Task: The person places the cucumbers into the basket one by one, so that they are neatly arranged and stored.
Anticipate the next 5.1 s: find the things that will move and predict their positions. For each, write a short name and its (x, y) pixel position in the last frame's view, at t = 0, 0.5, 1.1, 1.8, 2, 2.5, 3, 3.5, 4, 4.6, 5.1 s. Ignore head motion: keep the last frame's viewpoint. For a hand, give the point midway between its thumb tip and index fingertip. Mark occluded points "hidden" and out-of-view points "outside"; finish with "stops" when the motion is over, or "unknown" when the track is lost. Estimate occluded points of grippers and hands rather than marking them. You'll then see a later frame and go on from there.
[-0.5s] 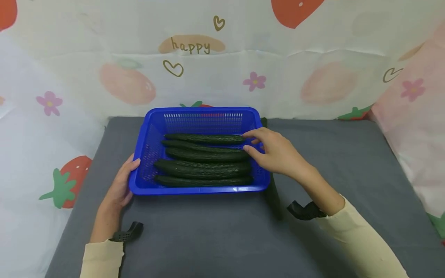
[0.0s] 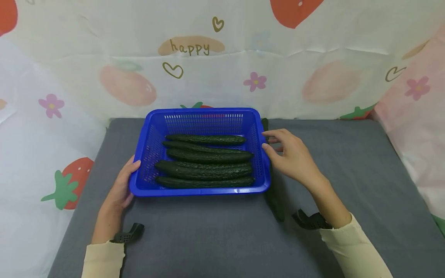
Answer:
large dark green cucumber: (272, 172) (272, 172) (272, 172) (273, 171) (274, 170) (277, 169) (277, 170) (281, 169) (285, 168) (289, 156) (276, 143)
right hand: (257, 141) (264, 143) (266, 152) (260, 164) (263, 163) (270, 163) (269, 167) (273, 167) (278, 166) (281, 160) (273, 150)

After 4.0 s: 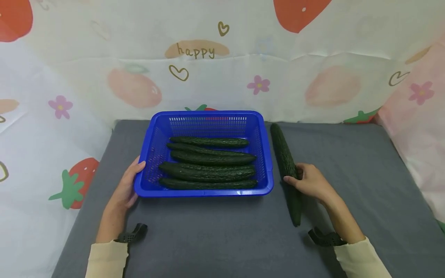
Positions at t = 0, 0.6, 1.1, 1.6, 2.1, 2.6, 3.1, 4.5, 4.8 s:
large dark green cucumber: (289, 171) (292, 159) (279, 145) (259, 135) (238, 137) (227, 139) (219, 141) (215, 159) (215, 159)
right hand: (281, 169) (284, 162) (276, 153) (259, 143) (240, 142) (226, 143) (218, 144) (232, 143) (242, 142)

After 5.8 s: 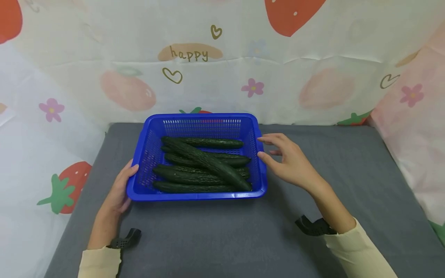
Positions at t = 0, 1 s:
right hand: (253, 147) (274, 152)

